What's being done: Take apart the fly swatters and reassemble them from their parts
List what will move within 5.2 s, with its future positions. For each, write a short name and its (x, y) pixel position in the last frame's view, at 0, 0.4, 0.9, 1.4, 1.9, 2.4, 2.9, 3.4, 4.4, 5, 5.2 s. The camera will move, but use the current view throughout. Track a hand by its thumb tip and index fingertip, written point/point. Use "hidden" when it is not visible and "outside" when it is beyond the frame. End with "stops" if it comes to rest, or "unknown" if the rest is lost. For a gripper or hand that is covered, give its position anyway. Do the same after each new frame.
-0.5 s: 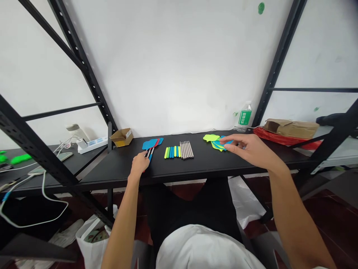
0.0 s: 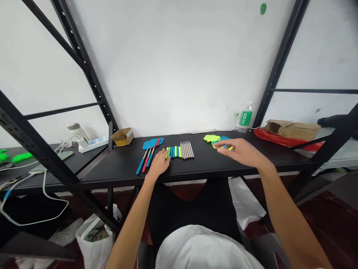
silver metal rod: (192, 149) (192, 149) (192, 149) (193, 149) (196, 149) (197, 149) (200, 146) (200, 149) (204, 145) (201, 148) (202, 148)
neon yellow swatter handle: (167, 152) (167, 152) (167, 152) (167, 152) (167, 152) (167, 152) (167, 152) (167, 152) (165, 151) (173, 160) (174, 159)
left hand: (169, 157)/(168, 150) (171, 159)/(171, 152) (172, 159)/(169, 152) (171, 159)/(168, 152) (172, 159)/(169, 153) (172, 159)/(168, 152) (172, 158)/(169, 152) (172, 158)/(169, 153) (160, 155)/(161, 149) (164, 153)/(168, 152) (165, 153)/(169, 153)
right hand: (220, 149)/(214, 147) (205, 157)/(201, 152) (197, 163)/(194, 156) (197, 163)/(194, 155) (197, 162)/(197, 155) (197, 159)/(200, 156) (201, 156)/(202, 154) (206, 151)/(204, 155) (212, 146)/(210, 145) (209, 148)/(207, 146) (209, 148)/(207, 146)

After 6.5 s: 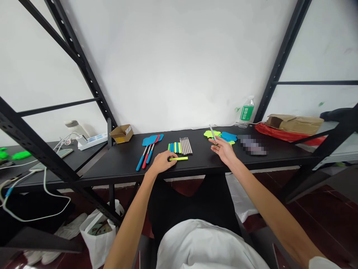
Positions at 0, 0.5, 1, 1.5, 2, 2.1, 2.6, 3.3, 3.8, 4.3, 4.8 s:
silver metal rod: (213, 135) (215, 135) (217, 141) (211, 145) (207, 149) (204, 150) (204, 151) (202, 150) (199, 151) (192, 154) (190, 153)
right hand: (215, 140)/(215, 136) (211, 142)/(213, 142) (213, 138)/(208, 145) (206, 144)/(207, 146) (208, 143)/(204, 149) (205, 146)/(204, 149) (206, 144)/(206, 150) (205, 145)/(204, 149) (205, 145)/(202, 149) (198, 154)/(194, 154) (199, 150)/(197, 150)

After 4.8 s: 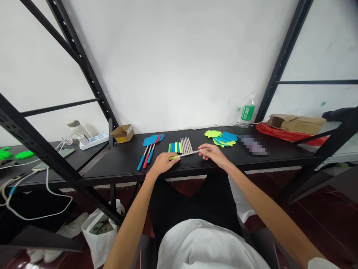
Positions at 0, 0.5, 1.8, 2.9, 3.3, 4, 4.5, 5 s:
right hand: (200, 150)/(198, 150) (202, 147)/(202, 147) (202, 147)/(203, 154) (202, 147)/(205, 157) (201, 150)/(200, 150) (200, 150)/(202, 153) stops

